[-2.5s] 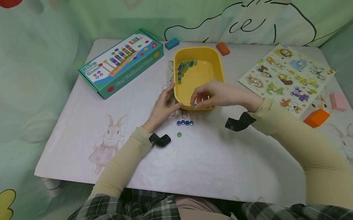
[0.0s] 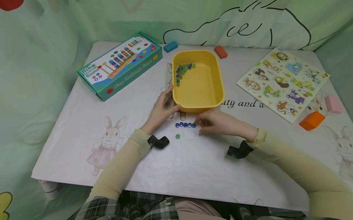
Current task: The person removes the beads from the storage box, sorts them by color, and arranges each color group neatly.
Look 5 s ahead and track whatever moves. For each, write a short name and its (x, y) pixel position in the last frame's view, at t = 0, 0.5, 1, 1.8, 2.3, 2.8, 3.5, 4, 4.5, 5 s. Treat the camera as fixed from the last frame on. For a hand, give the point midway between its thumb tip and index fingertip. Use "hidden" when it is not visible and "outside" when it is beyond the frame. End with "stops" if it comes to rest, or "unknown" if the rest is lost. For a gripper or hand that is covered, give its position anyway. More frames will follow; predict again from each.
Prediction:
green glass bead: hidden hidden hidden hidden hidden hidden (189, 90) (196, 105) (189, 126) (184, 135)
right hand: (205, 129) (206, 113) (196, 88) (187, 84) (186, 86) (190, 84) (198, 90) (205, 105) (198, 129) (192, 136)

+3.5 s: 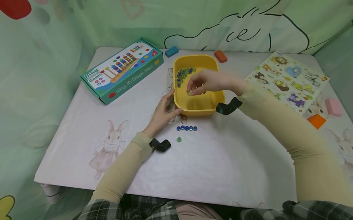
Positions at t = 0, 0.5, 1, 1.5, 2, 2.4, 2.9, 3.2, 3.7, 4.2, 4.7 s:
green glass bead: (190, 94) (197, 108) (190, 129) (185, 138) stops
right hand: (198, 93) (205, 108) (199, 131) (193, 139) (191, 140) (191, 140) (192, 139) (195, 121) (193, 87) (190, 84) (188, 87)

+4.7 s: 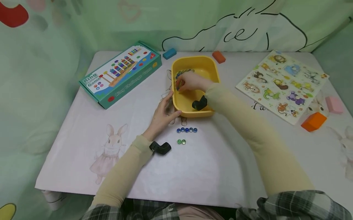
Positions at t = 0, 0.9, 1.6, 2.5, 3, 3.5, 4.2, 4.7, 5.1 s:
blue glass bead: hidden hidden (183, 104) (188, 137) (188, 140) stops
right hand: (186, 89) (194, 91) (192, 105) (196, 140) (195, 141) (194, 141) (194, 136) (195, 111) (192, 88)

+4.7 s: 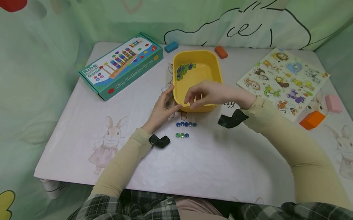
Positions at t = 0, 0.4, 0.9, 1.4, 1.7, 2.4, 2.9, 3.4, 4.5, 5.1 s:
green glass bead: hidden hidden hidden hidden hidden (184, 87) (193, 90) (203, 103) (201, 127) (186, 134)
right hand: (197, 106) (194, 83) (192, 79) (187, 80) (188, 83) (193, 87) (202, 90) (213, 105) (209, 128) (194, 136)

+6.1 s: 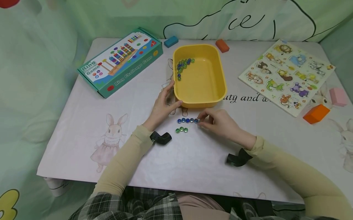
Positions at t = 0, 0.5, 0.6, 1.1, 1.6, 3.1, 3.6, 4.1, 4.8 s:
right hand: (206, 122) (209, 120) (209, 119) (193, 130) (191, 132) (187, 132) (186, 132) (190, 97) (189, 78)

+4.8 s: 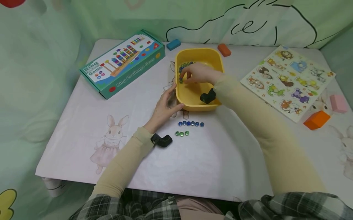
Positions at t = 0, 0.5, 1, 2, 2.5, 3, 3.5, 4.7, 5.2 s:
green glass bead: hidden hidden (189, 83) (193, 131) (191, 133) stops
right hand: (191, 81) (192, 85) (198, 84) (201, 132) (200, 133) (200, 127) (198, 96) (190, 82) (191, 85)

